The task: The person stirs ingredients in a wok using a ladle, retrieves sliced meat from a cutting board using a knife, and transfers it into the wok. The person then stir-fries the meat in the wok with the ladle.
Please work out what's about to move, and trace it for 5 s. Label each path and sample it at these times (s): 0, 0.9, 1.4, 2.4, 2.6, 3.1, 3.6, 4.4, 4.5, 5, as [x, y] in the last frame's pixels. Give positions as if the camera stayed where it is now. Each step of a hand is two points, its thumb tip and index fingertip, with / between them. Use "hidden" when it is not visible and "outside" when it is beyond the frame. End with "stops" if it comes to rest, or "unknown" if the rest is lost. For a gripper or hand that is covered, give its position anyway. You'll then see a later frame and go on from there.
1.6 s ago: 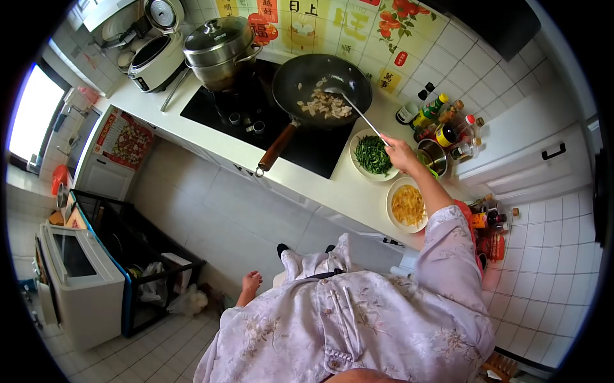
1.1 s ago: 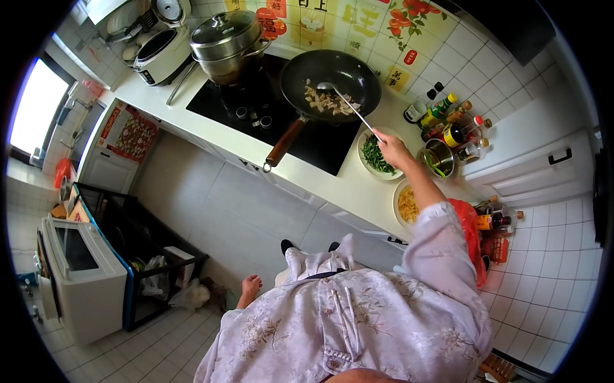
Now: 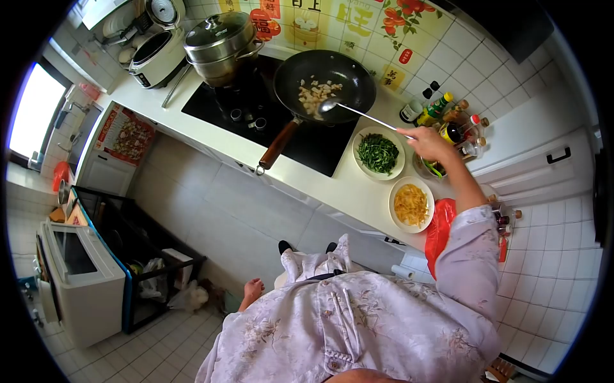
long-handled steel ladle: [363, 115] [376, 109] [339, 101] [356, 94] [353, 95] [374, 119] [363, 122] [362, 103] [359, 98] [373, 108]
left hand: [259, 279]/[260, 277] [259, 280]/[259, 278] [256, 276]/[256, 275] [259, 276]/[258, 274] [257, 280]/[257, 278] [263, 267]/[263, 266] [260, 279]/[260, 277] [260, 287]/[259, 285] [263, 292]/[262, 290] [270, 295]/[269, 293]
right hand: [409, 140]/[398, 129] [425, 142]/[415, 128] [376, 129]/[368, 118] [390, 126]/[383, 115] [384, 125]/[379, 113] [414, 154]/[405, 140] [390, 155]/[385, 143] [389, 139]/[384, 128] [379, 131]/[375, 119] [422, 138]/[411, 127]

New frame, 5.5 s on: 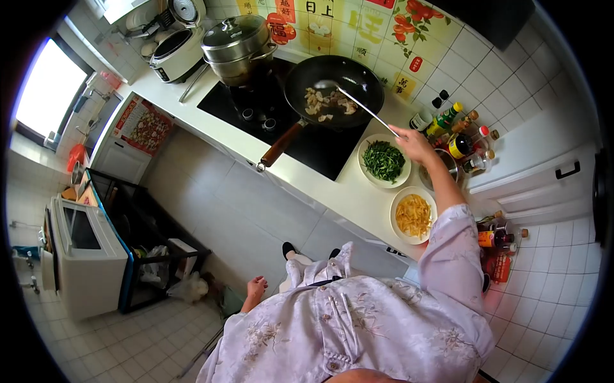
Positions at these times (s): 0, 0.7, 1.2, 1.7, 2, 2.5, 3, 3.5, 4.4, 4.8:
long-handled steel ladle: [358, 103] [384, 116] [363, 103] [391, 114] [358, 111] [354, 125] [358, 92] [354, 130] [350, 113] [342, 104]
left hand: [264, 278]/[263, 277] [261, 281]/[261, 280] [260, 278]/[259, 276] [251, 279]/[251, 277] [243, 262]/[244, 260] [243, 268]/[244, 267] [253, 268]/[253, 267] [256, 278]/[255, 277] [257, 273]/[256, 272] [258, 271]/[258, 270]
right hand: [398, 136]/[390, 123] [432, 151]/[423, 136] [399, 136]/[392, 124] [434, 146]/[426, 131] [392, 144]/[388, 132] [388, 169]/[385, 154] [376, 124]/[374, 115] [396, 164]/[388, 151] [380, 151]/[375, 140] [370, 140]/[365, 128]

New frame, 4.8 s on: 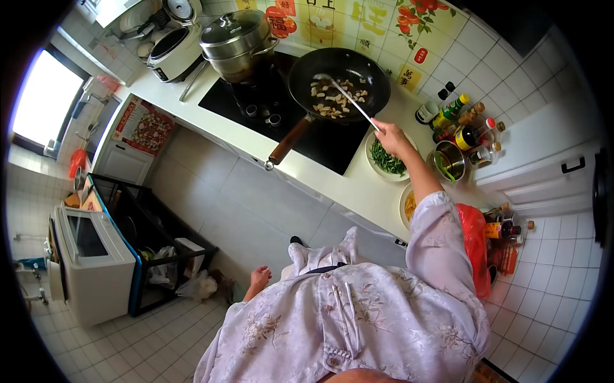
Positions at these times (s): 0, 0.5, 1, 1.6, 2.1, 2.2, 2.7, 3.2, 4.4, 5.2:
long-handled steel ladle: [349, 99] [408, 117] [362, 94] [381, 121] [359, 108] [352, 98] [399, 119] [351, 101] [399, 110] [368, 116]
left hand: [268, 269]/[268, 267] [268, 269]/[267, 267] [269, 266]/[269, 264] [272, 264]/[272, 262] [264, 264]/[264, 263] [263, 262]/[263, 261] [255, 269]/[257, 268] [255, 249]/[255, 247] [265, 275]/[265, 273] [262, 274]/[261, 273]
right hand: [379, 135]/[373, 122] [457, 148]/[448, 134] [398, 119]/[391, 109] [409, 157]/[404, 145] [393, 144]/[387, 131] [384, 136]/[379, 122] [444, 153]/[435, 138] [377, 135]/[373, 123] [441, 144]/[433, 131] [397, 157]/[391, 139]

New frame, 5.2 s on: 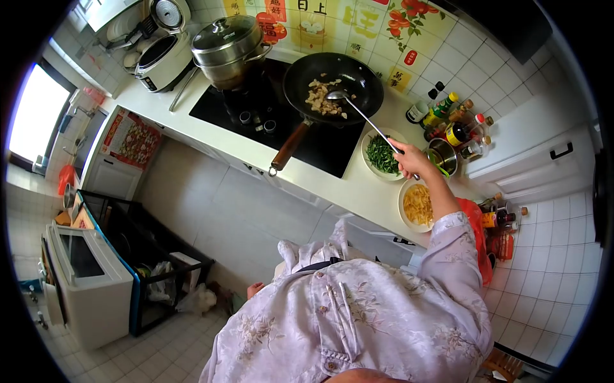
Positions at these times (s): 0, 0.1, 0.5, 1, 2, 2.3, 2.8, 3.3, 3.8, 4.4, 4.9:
long-handled steel ladle: [366, 119] [365, 118] [371, 129] [345, 95] [357, 116] [397, 113] [350, 107] [395, 110] [371, 110] [384, 100] [359, 122]
left hand: [264, 283]/[262, 283] [261, 279]/[260, 277] [244, 268]/[244, 267] [261, 272]/[260, 270] [265, 282]/[263, 280] [266, 281]/[265, 279] [263, 275]/[262, 273] [264, 279]/[263, 278] [266, 275]/[265, 274] [267, 262]/[266, 261] [268, 273]/[267, 271]
right hand: [397, 156]/[389, 140] [395, 155]/[387, 138] [412, 162]/[403, 148] [367, 130]/[364, 118] [408, 144]/[397, 133] [440, 146]/[433, 131] [391, 136]/[382, 124] [431, 138]/[425, 126] [405, 146]/[399, 134] [404, 137]/[400, 125] [397, 157]/[388, 144]

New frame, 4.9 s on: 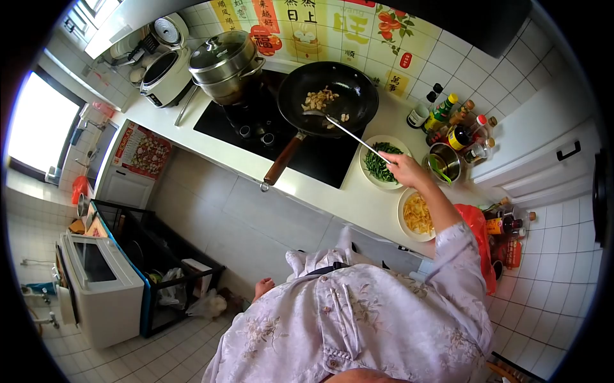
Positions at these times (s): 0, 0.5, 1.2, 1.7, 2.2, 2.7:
long-handled steel ladle: [349, 133] [340, 111] [369, 122] [366, 122] [342, 112] [384, 133]
left hand: [272, 280]/[272, 278] [271, 279]/[271, 278] [273, 276]/[273, 275] [272, 276]/[271, 275] [271, 266]/[270, 264] [265, 277]/[263, 275]
right hand: [390, 168]/[381, 155] [367, 145]/[363, 134] [415, 152]/[406, 140] [408, 158]/[399, 143] [380, 145]/[373, 133] [428, 160]/[419, 148]

